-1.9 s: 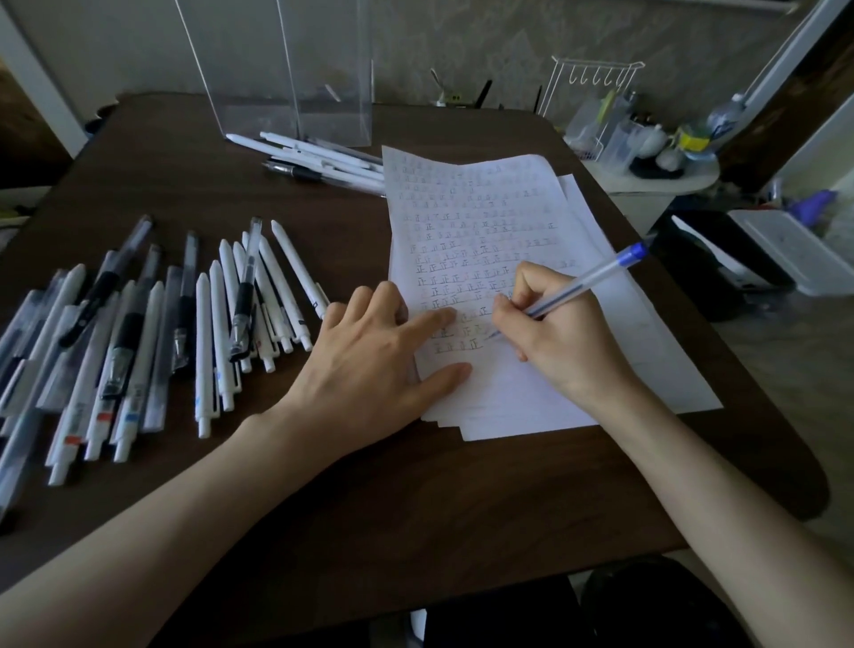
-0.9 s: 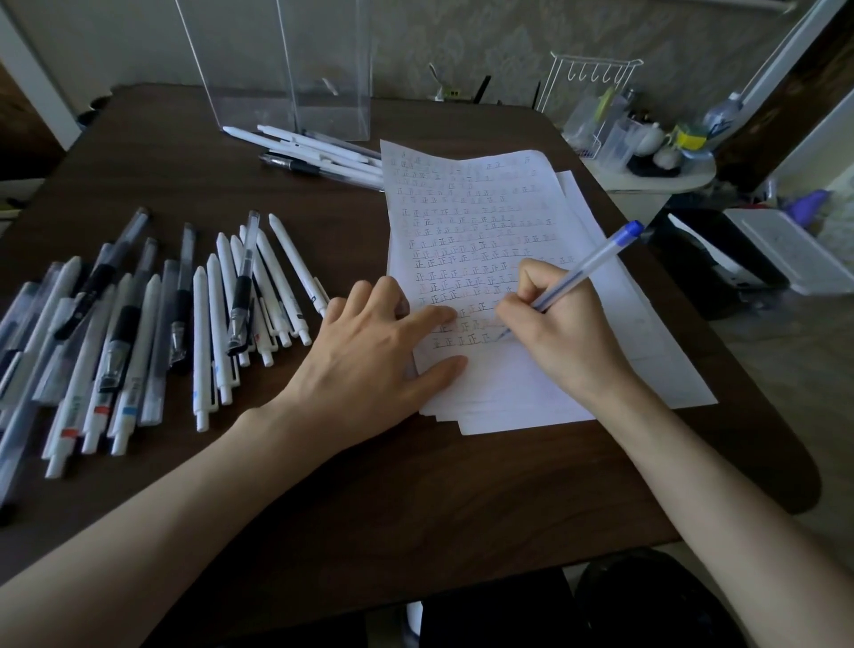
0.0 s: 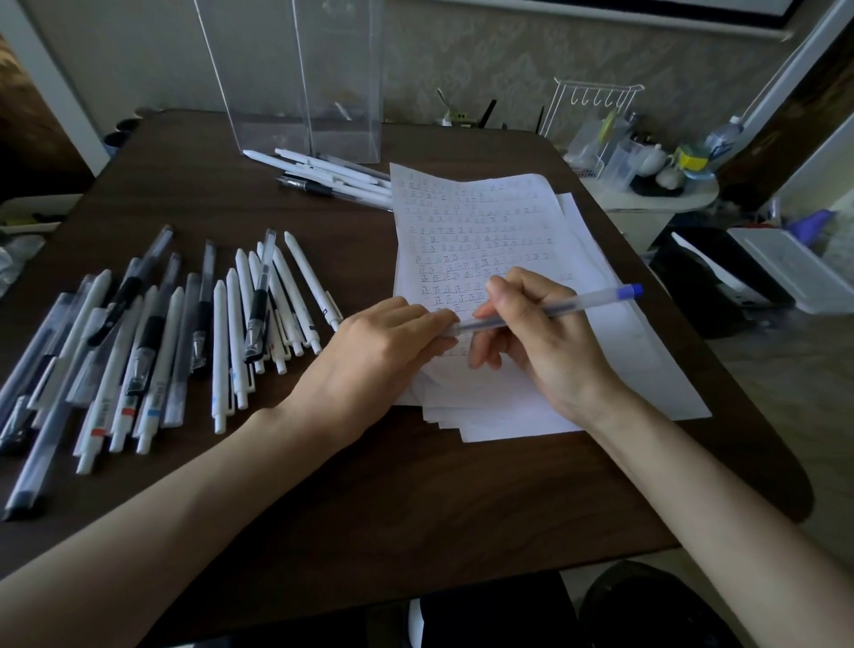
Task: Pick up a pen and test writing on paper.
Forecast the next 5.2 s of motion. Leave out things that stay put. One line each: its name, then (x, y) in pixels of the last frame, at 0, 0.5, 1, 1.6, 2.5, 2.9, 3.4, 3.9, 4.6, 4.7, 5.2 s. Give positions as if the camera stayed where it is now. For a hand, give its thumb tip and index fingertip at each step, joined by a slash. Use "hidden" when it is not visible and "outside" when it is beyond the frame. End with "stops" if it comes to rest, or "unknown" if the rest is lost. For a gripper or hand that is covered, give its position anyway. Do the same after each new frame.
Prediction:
clear pen with blue end: (540, 311) (308, 187) (253, 246) (243, 265) stops
clear pen with black grip: (330, 192) (330, 192) (323, 192) (453, 288) (628, 298) (585, 303) (586, 302) (581, 304) (580, 311) (572, 314) (544, 318)
left hand: (453, 336)/(453, 318) (318, 234)/(310, 225) (271, 269)/(246, 275) (404, 292)/(391, 295) (485, 362)/(470, 301) (494, 412)/(495, 356) (493, 405)/(490, 357) (488, 398)/(491, 353) (454, 331)/(449, 313) (459, 336)/(455, 318) (451, 338)/(457, 318)
right hand: (481, 283)/(478, 317) (386, 181)/(393, 214) (360, 188)/(367, 192) (452, 292)/(455, 289) (538, 274)/(535, 297) (505, 308)/(533, 330) (507, 310)/(535, 331) (502, 313)/(533, 333) (529, 278)/(511, 309) (522, 274)/(508, 311) (483, 289)/(476, 325)

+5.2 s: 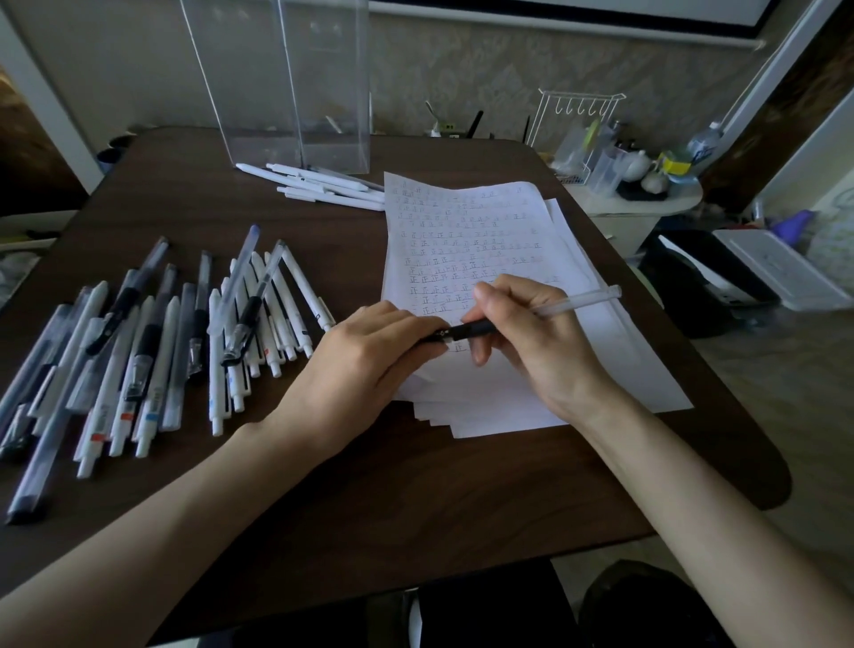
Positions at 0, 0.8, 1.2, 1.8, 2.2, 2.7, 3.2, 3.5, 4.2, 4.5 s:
clear pen with black grip: (527, 315) (229, 253) (225, 242) (224, 250) stops
white pen with red label: (338, 199) (328, 196) (321, 198) (519, 232) (585, 298) (619, 301) (581, 295) (575, 299) stops
left hand: (439, 337)/(444, 319) (248, 265)/(211, 270) (246, 259)/(210, 263) (422, 328)/(422, 307) (487, 426)/(504, 363) (492, 431)/(508, 367) (491, 439)/(507, 374) (490, 434)/(503, 376) stops
right hand: (468, 289)/(462, 323) (348, 200)/(351, 193) (342, 199)/(334, 188) (474, 231)/(496, 249) (515, 298)/(557, 322) (603, 252)/(553, 258) (504, 309)/(535, 324) (500, 311)/(537, 325) stops

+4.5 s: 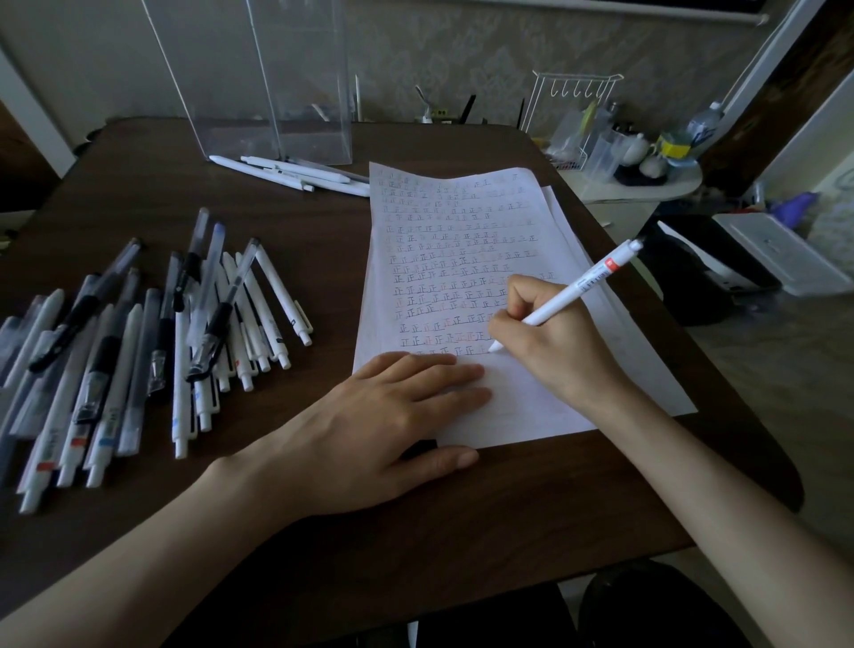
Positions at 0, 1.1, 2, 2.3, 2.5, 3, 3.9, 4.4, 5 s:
white pen with red label: (568, 294) (452, 336) (223, 237) (229, 241) (230, 242) hidden hidden hidden hidden
white click pen: hidden hidden (308, 178) (305, 188) (299, 196) (474, 253) (570, 285) (619, 302) (586, 290)
left hand: (474, 449)/(492, 383) (451, 417)/(460, 351) (311, 290)/(267, 240) (311, 291)/(275, 248) (311, 294)/(273, 249) (343, 301)/(316, 266) (469, 456)/(488, 376) stops
right hand: (484, 312)/(524, 326) (451, 325)/(438, 270) (331, 179)/(343, 176) (319, 195)/(329, 187) (321, 198)/(328, 211) (501, 280)/(498, 267) (484, 294)/(525, 316) (586, 246)/(557, 217) (483, 291)/(506, 323)

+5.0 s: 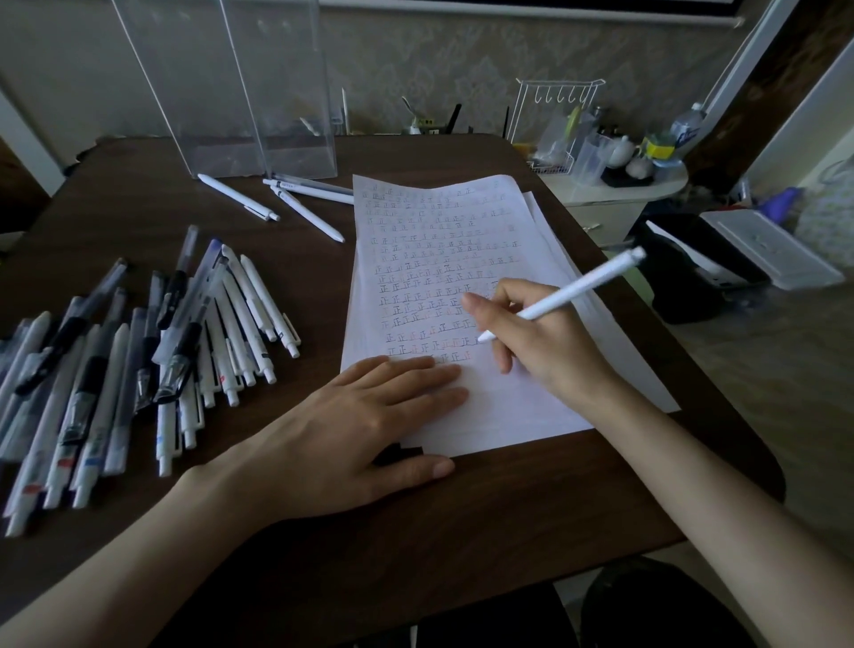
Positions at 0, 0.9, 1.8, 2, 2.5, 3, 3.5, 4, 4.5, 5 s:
white click pen: (564, 294) (556, 295) (548, 332) (465, 353) (439, 339) (280, 271) (309, 279) (299, 285) (303, 291) (303, 291)
white pen with black label: (310, 215) (310, 215) (310, 215) (310, 215) (310, 215) (310, 215) (302, 194) (469, 286) (528, 258) (520, 249)
left hand: (452, 461)/(474, 380) (451, 458)/(473, 381) (446, 436)/(454, 368) (450, 449)/(466, 344) (431, 429)/(451, 379) (323, 317)/(295, 276) (314, 321)/(287, 294) (351, 336)/(334, 316) (448, 444)/(468, 368) (462, 449)/(479, 371)
right hand: (464, 298)/(490, 329) (480, 318)/(512, 332) (465, 309)/(476, 303) (479, 309)/(451, 282) (466, 319)/(437, 274) (356, 226)/(337, 216) (331, 197)/(336, 201) (474, 289)/(479, 262) (460, 254)/(497, 268) (489, 235)/(498, 234)

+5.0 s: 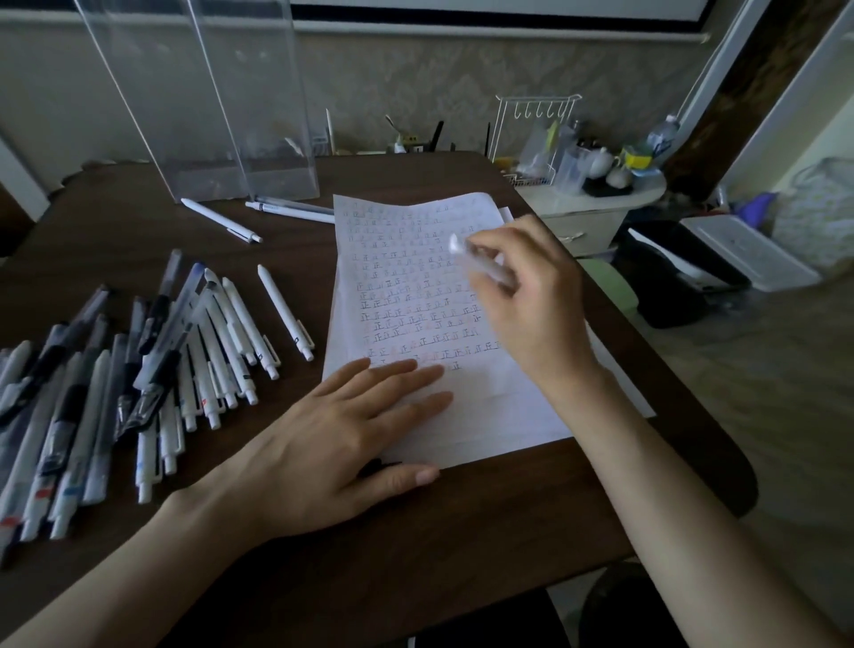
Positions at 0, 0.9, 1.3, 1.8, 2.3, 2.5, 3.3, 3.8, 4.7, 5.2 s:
white pen with black label: (491, 266) (537, 300) (539, 297) (534, 300) (508, 343) (486, 343) (389, 303) (256, 293) (259, 305) (259, 305)
white pen with blue label: (222, 220) (222, 220) (222, 220) (222, 220) (222, 220) (222, 220) (222, 220) (222, 220) (395, 164) (527, 300)
left hand: (439, 463)/(457, 385) (499, 497)/(510, 387) (497, 494)/(507, 386) (495, 494)/(504, 389) (477, 443)/(459, 344) (480, 457)/(480, 343) (429, 383)/(416, 336) (310, 320)/(285, 302) (356, 335)/(339, 313) (463, 457)/(477, 403)
right hand: (461, 253)/(471, 251) (472, 323)/(501, 338) (475, 327)/(502, 338) (473, 328)/(498, 340) (458, 316)/(447, 296) (448, 329)/(435, 283) (438, 317)/(435, 257) (326, 248)/(315, 240) (392, 143)/(383, 125) (459, 321)/(472, 326)

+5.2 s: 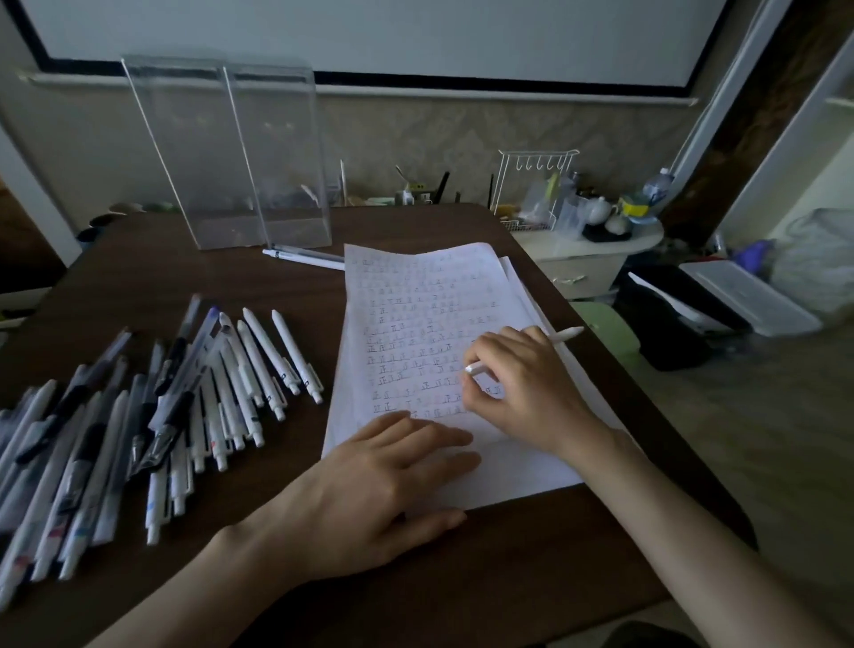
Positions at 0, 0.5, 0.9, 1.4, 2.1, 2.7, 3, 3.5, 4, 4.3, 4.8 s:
white pen with blue label: (524, 350) (491, 353) (484, 360) (570, 350) (540, 353) (537, 354) (538, 349) (450, 387) (438, 402) (375, 355) (247, 323)
left hand: (462, 505)/(477, 450) (467, 513)/(476, 449) (482, 511)/(477, 449) (482, 519)/(489, 435) (477, 512)/(483, 436) (478, 511)/(483, 436) (477, 509)/(484, 436) (464, 488)/(456, 383) (459, 494)/(460, 412) (409, 434)/(399, 372) (304, 375)/(286, 320)
right hand: (460, 368)/(472, 372) (536, 357)/(523, 336) (507, 344)/(497, 328) (484, 338)/(507, 351) (484, 362)/(512, 377) (480, 366)/(507, 382) (487, 369)/(514, 381) (472, 373)/(446, 330) (462, 387)/(426, 346) (442, 368)/(411, 330) (308, 247)/(310, 247)

